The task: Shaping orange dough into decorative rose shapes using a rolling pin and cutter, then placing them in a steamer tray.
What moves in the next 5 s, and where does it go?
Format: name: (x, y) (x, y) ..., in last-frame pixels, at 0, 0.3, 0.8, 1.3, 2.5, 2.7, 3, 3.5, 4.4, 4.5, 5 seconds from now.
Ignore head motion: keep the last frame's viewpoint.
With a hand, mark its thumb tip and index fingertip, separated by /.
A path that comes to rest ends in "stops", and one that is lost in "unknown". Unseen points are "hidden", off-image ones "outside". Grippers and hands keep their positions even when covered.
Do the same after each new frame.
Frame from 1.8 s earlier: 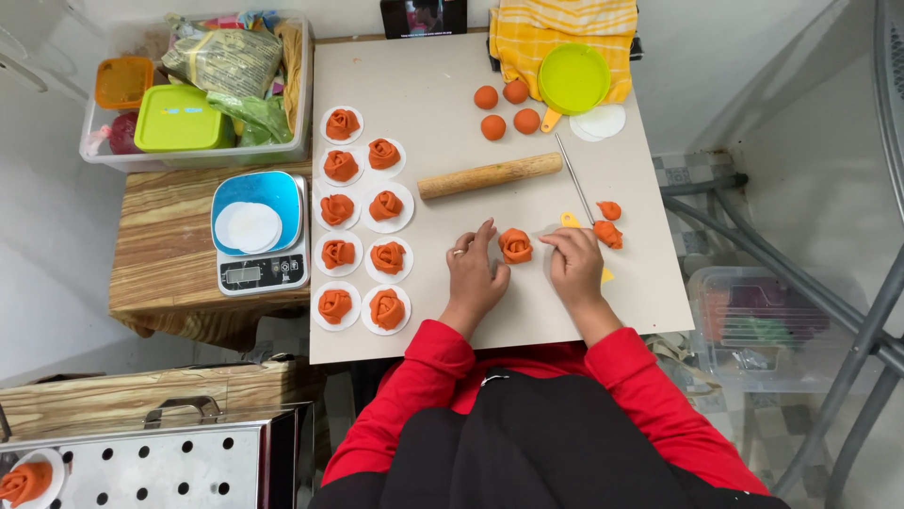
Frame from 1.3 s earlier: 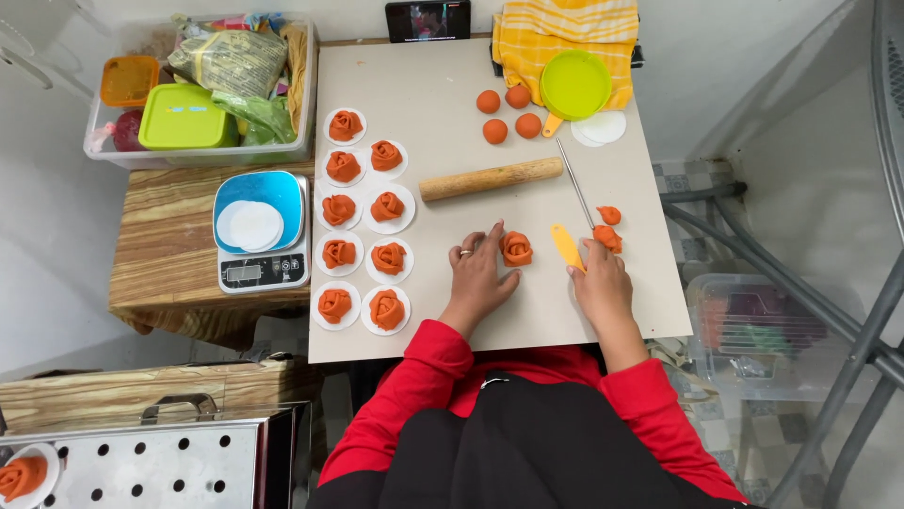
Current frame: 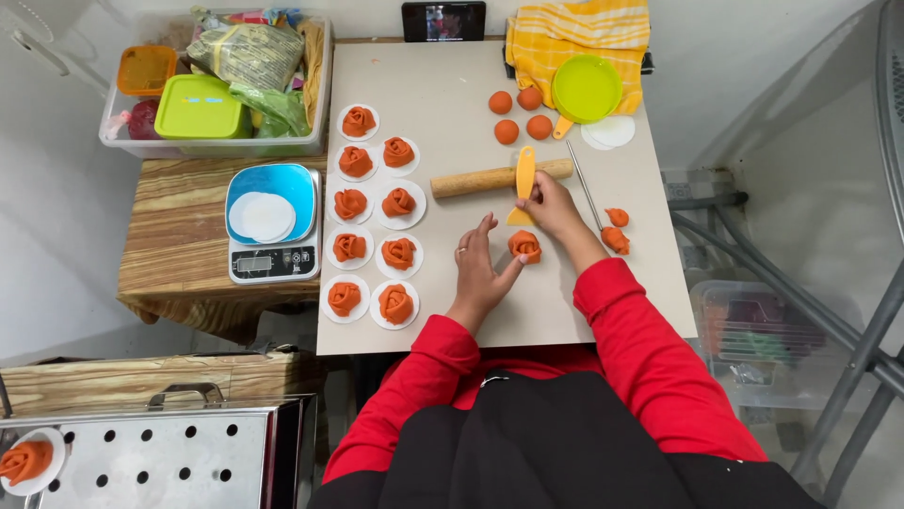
yellow plastic scraper: (524, 185) (513, 199) (519, 210) (527, 213) (537, 212) (538, 212) (540, 212) (550, 208) (549, 212) (543, 214) (542, 216)
round white paper liner: (268, 216) (268, 216) (268, 216) (268, 216) (254, 218) (256, 218) (224, 190) (481, 224) (516, 257) stops
left hand: (524, 260)/(489, 216) (507, 252)/(486, 217) (501, 253)/(484, 218) (499, 250)/(489, 218) (244, 217)/(224, 219) (231, 216)/(223, 219) (208, 188)/(207, 194) (455, 227)/(460, 223) (497, 255)/(505, 243) stops
right hand: (512, 203)/(526, 192) (507, 219)/(520, 206) (516, 235)/(524, 222) (521, 208)/(528, 218) (531, 206)/(532, 214) (529, 206)/(532, 215) (531, 206)/(534, 215) (546, 198)/(547, 206) (549, 203)/(548, 215) (540, 207)/(541, 219) (537, 208)/(538, 222)

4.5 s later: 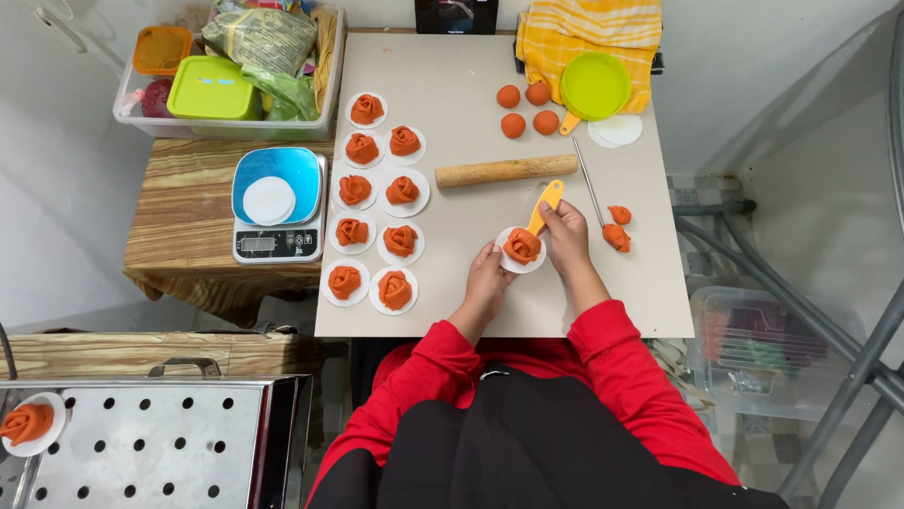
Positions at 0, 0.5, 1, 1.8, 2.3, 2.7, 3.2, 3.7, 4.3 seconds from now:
orange dough rose: (523, 246) (522, 250) (523, 252) (519, 249) (520, 248) (516, 253) (474, 215) (507, 250) (511, 254)
yellow plastic scraper: (544, 209) (542, 211) (542, 212) (541, 224) (546, 225) (578, 214) (576, 212) (581, 206) (562, 211)
round white paper liner: (520, 250) (518, 253) (519, 255) (514, 252) (515, 252) (515, 255) (473, 218) (507, 252) (511, 256)
left hand: (495, 248)/(506, 237) (494, 248)/(503, 237) (495, 249)/(502, 235) (501, 246)/(503, 233) (500, 245)/(508, 236) (493, 245)/(503, 239) (452, 213)/(458, 202) (489, 240)/(496, 235) (494, 241)/(503, 235)
right hand: (541, 202)/(542, 214) (538, 202)/(538, 217) (539, 205)/(539, 219) (540, 222)/(544, 230) (543, 226)/(550, 224) (591, 209)/(597, 203) (593, 202)/(597, 197) (591, 198)/(609, 193) (572, 201)/(586, 198)

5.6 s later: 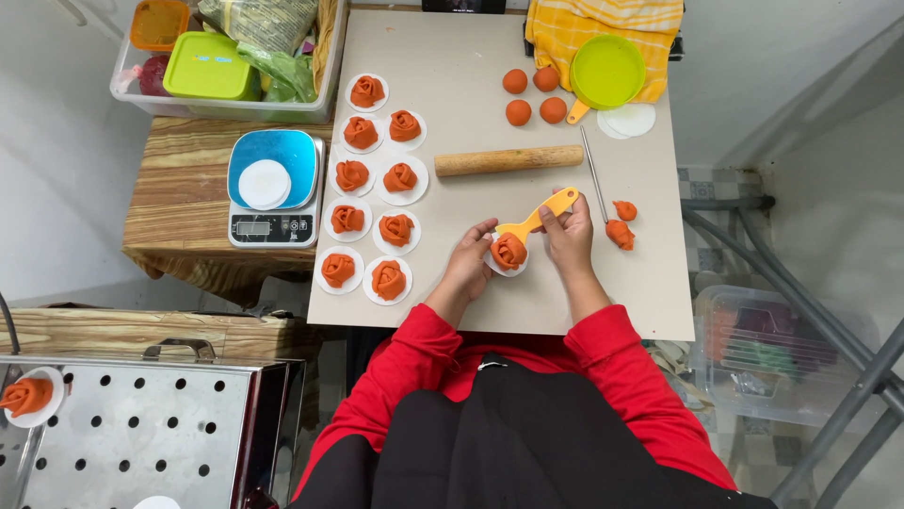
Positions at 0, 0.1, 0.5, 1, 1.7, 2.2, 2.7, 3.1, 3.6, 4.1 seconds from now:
orange dough rose: (508, 252) (508, 251) (503, 246) (504, 246) (505, 246) (473, 211) (425, 90) (422, 81) (427, 76) (420, 80)
yellow plastic scraper: (540, 215) (539, 215) (536, 215) (535, 215) (540, 213) (566, 202) (549, 201) stops
round white paper liner: (506, 254) (507, 254) (500, 248) (501, 249) (503, 248) (473, 214) (425, 92) (422, 84) stops
left hand: (487, 235)/(492, 220) (487, 236)/(492, 221) (481, 228)/(486, 217) (484, 230)/(496, 221) (490, 231)/(500, 225) (455, 202)/(468, 196) (422, 66)/(407, 70) (427, 57)/(406, 56) (430, 75)/(411, 54) (426, 87)/(405, 67)
right hand: (542, 206)/(556, 191) (543, 207)/(559, 187) (541, 208)/(568, 185) (537, 207)/(564, 185) (542, 204)/(578, 190) (577, 193)/(610, 185) (562, 193)/(590, 178) (557, 191)/(584, 178) (554, 189)/(579, 177) (551, 189)/(576, 177)

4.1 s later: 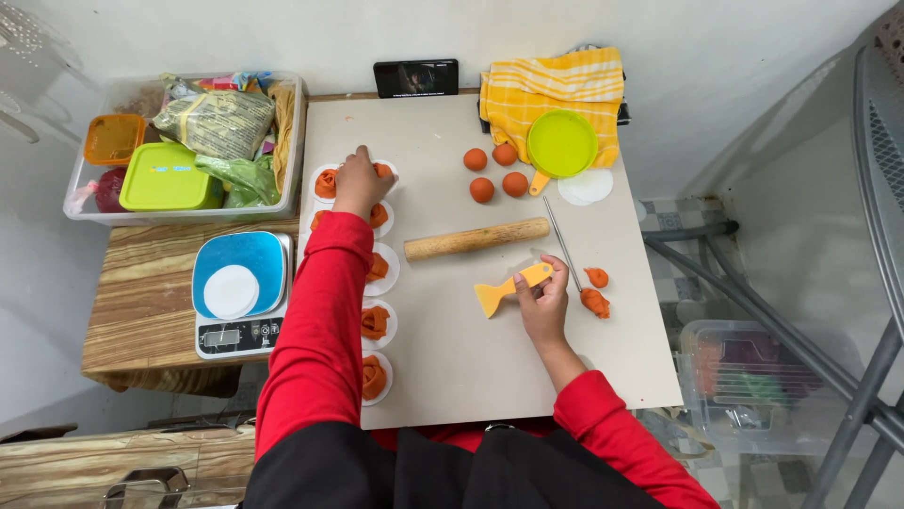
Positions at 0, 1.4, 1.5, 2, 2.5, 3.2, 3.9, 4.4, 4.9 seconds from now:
yellow plastic scraper: (514, 286) (512, 286) (511, 287) (512, 288) (514, 290) (513, 291) (511, 289) (533, 282) (552, 267)
wooden rolling pin: (477, 239) (477, 239) (477, 239) (477, 239) (436, 193) (432, 191) stops
orange dough ball: (482, 189) (482, 189) (482, 189) (482, 189) (482, 189) (482, 189) (485, 193) (492, 245) (485, 303)
left hand: (389, 179)/(367, 162) (352, 193)/(346, 147) (348, 182)/(345, 142) (484, 264)/(475, 227) (438, 226)/(423, 195) (466, 218)/(464, 181) (491, 202)/(479, 185) (496, 243)/(483, 240) (495, 313)/(485, 299)
right hand: (521, 276)/(544, 261) (519, 277)/(542, 260) (518, 277)/(541, 260) (519, 279)/(543, 262) (522, 281)/(547, 263) (520, 281)/(543, 262) (518, 282)/(543, 262) (546, 274)/(579, 263) (556, 280)/(597, 270)

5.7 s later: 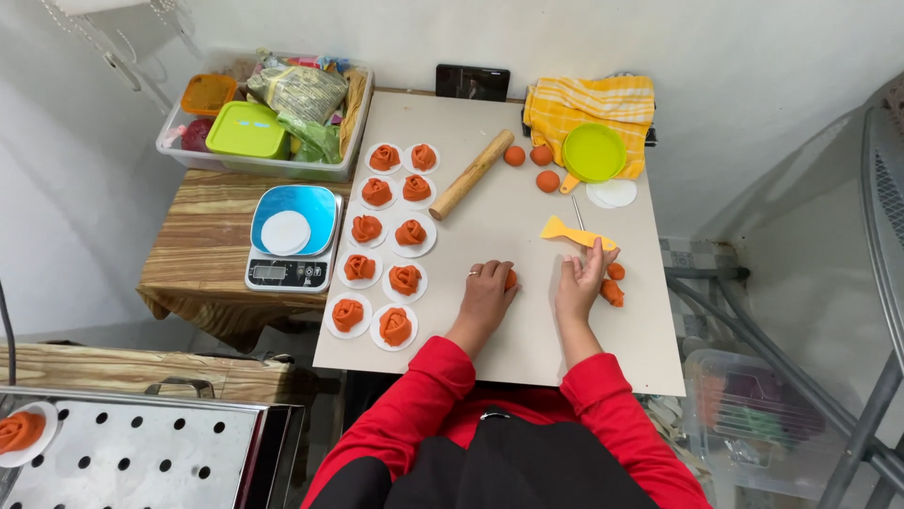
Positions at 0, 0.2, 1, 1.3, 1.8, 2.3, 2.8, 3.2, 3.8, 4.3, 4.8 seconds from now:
yellow plastic scraper: (578, 236) (565, 233) (554, 232) stops
orange dough ball: (508, 279) (507, 276) (476, 273) (471, 270) (472, 262) (470, 263) (472, 270) (474, 272) (477, 273) (479, 276) (484, 270)
left hand: (515, 286)/(511, 266) (518, 280)/(510, 262) (493, 260)/(492, 270) (479, 261)/(485, 261) (477, 253)/(480, 251) (477, 252)/(474, 250) (481, 262)/(488, 265) (486, 256)/(490, 271) (487, 262)/(491, 273) (494, 263)/(494, 280) (500, 269)/(491, 261)
right hand: (567, 260)/(598, 239) (564, 260)/(600, 237) (548, 258)/(544, 250) stops

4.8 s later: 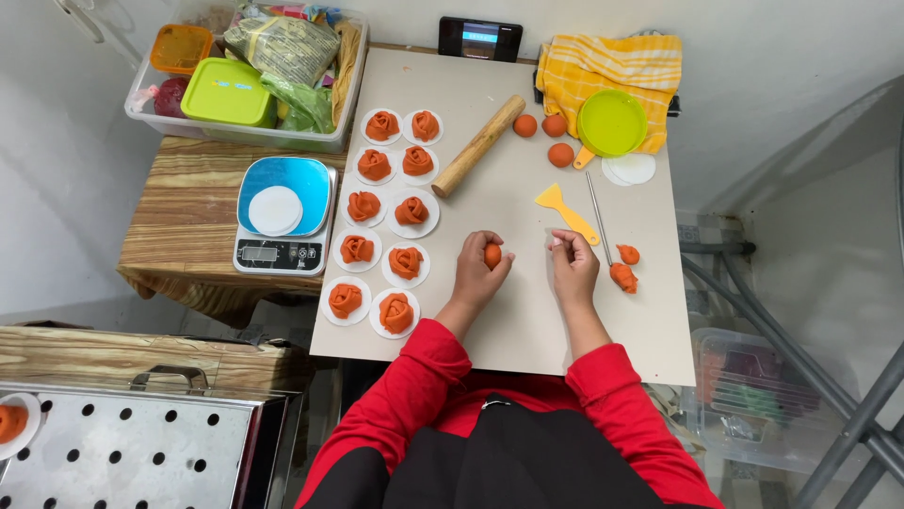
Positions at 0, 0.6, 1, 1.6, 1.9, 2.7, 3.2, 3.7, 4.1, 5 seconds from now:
wooden rolling pin: (479, 146) (479, 146) (479, 146) (479, 146) (479, 146) (479, 147) (491, 163) (512, 196) (532, 242) (533, 240)
orange dough ball: (492, 256) (506, 271) (505, 261) (507, 265) (509, 267) (502, 265) (502, 268) (524, 268) stops
left hand: (509, 254)/(499, 245) (525, 266)/(515, 271) (518, 261)/(510, 250) (519, 264)/(514, 260) (518, 268)/(518, 254) (467, 204)/(462, 170) (484, 206)/(469, 190) (475, 239)/(474, 224) (471, 238)/(480, 240) (458, 235)/(476, 238)
right hand: (559, 241)/(553, 235) (559, 241)/(554, 234) (560, 241)/(554, 235) (558, 241)/(554, 235) (558, 241)/(553, 235) (533, 245)/(530, 241) (492, 277)/(494, 253) (510, 266)/(519, 260) (557, 246)/(587, 225) (536, 244)/(549, 225)

